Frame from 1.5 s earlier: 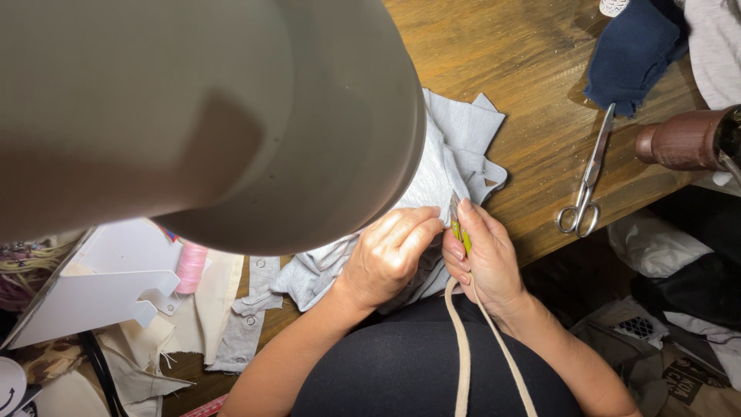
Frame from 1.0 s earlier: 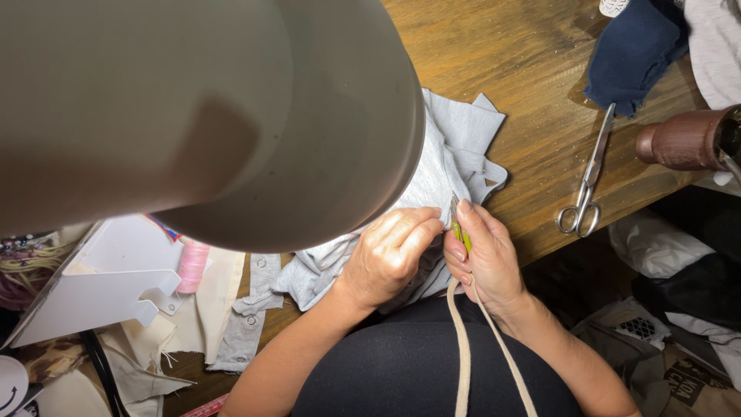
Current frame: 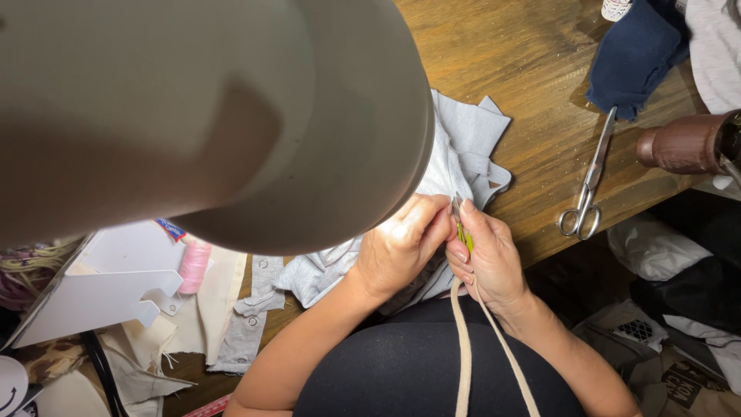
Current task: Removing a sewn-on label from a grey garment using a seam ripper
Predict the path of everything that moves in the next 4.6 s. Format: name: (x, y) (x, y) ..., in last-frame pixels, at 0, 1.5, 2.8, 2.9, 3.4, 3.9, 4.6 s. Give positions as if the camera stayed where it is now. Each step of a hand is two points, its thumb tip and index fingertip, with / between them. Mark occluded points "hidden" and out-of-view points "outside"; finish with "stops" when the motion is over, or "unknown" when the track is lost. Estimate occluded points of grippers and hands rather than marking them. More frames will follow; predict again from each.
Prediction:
grey garment: (446, 180) (427, 185) (419, 198) (409, 198) (408, 218) (404, 223) (437, 198)
yellow thread snips: (462, 231) (500, 230) (541, 205) (524, 213) (561, 207) (526, 233) (554, 220)
small white and blue label: hidden hidden (518, 239) (494, 234) (306, 270) (362, 241) (436, 203)
left hand: (448, 207)/(449, 205) (457, 227)/(447, 212) (464, 230)/(470, 228) (476, 230)/(471, 217) (300, 218)/(310, 227) (263, 187)/(263, 183) (444, 219)/(453, 207)
right hand: (466, 200)/(449, 238) (466, 234)/(478, 232) (493, 194)/(494, 198) (486, 203)/(482, 207) (518, 193)/(515, 199) (489, 220)/(490, 225) (511, 206)/(504, 213)

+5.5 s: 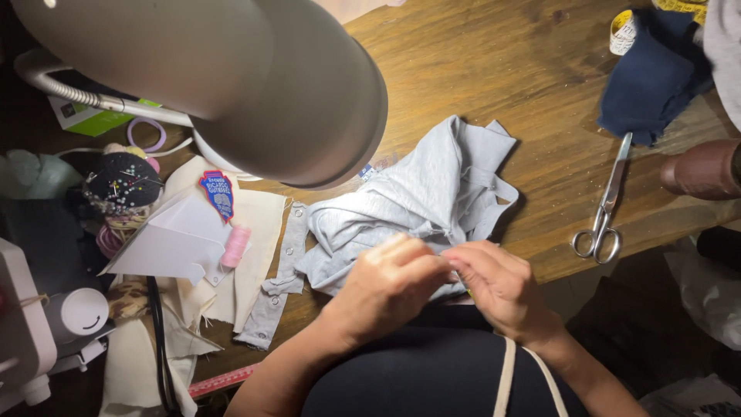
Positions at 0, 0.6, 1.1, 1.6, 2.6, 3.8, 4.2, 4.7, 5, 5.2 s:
grey garment: (411, 208) (418, 216) (424, 238) (428, 221) (412, 220) (395, 208) (389, 206) (410, 217) (411, 217) (397, 201)
yellow thread snips: (501, 269) (484, 306) stops
left hand: (445, 272)/(447, 270) (376, 166)/(372, 159) (463, 245)/(481, 204) (403, 208)/(406, 199) (311, 216)/(347, 193) (433, 218)/(431, 235) (434, 208)/(435, 231) (401, 177)/(406, 205) (410, 196)/(414, 214) (422, 205)/(427, 214)
right hand: (461, 266)/(449, 256) (567, 247)/(543, 249) (672, 356)/(641, 358) (481, 250)/(485, 218) (467, 277)/(454, 285) (447, 243)/(452, 263) (479, 237)/(473, 261) (473, 224)/(467, 244) (478, 218)/(468, 217) (419, 230)/(442, 222)

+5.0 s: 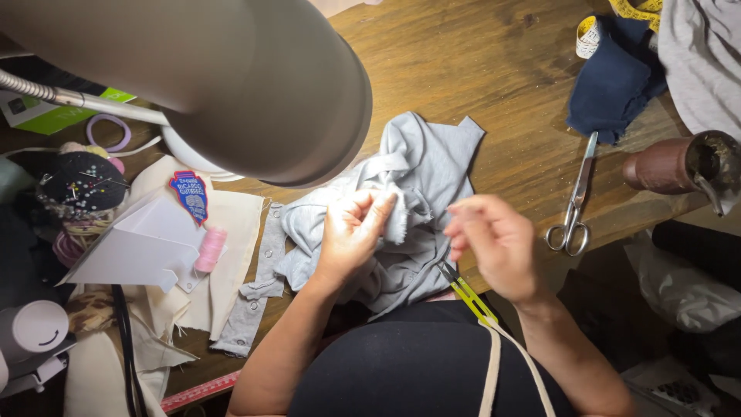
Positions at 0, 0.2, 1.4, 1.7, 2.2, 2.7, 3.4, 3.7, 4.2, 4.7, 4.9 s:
grey garment: (394, 214) (380, 198) (393, 218) (390, 223) (394, 229) (393, 227) (391, 225) (390, 226) (374, 203) (379, 199) (381, 201)
left hand: (392, 193)/(397, 212) (405, 203)/(409, 212) (407, 186)/(390, 152) (403, 187)/(381, 149) (412, 195)/(392, 149) (406, 197)/(387, 154) (402, 196)/(367, 143) (404, 198)/(364, 145) (388, 234)/(388, 188) (399, 213)/(407, 197) (410, 221)/(420, 205)
right hand: (461, 213)/(450, 213) (403, 227)/(425, 219) (420, 191)/(417, 192) (434, 188)/(429, 186) (422, 183)/(419, 183) (429, 173)/(425, 171) (437, 188)/(431, 183) (428, 185)/(424, 181) (409, 202)/(408, 180) (432, 218)/(422, 219) (438, 221)/(426, 230)

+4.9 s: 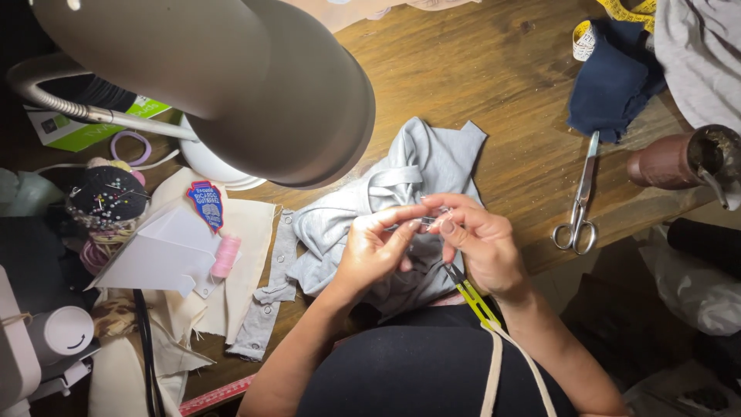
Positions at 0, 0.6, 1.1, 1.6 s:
grey garment: (388, 203) (404, 224) (410, 183) (411, 190)
left hand: (416, 221)/(426, 205) (428, 191)/(418, 178) (394, 181)/(402, 175) (423, 192)/(422, 197)
right hand: (442, 219)/(432, 229) (414, 265)/(415, 268) (443, 227)/(434, 240) (497, 252)/(481, 262)

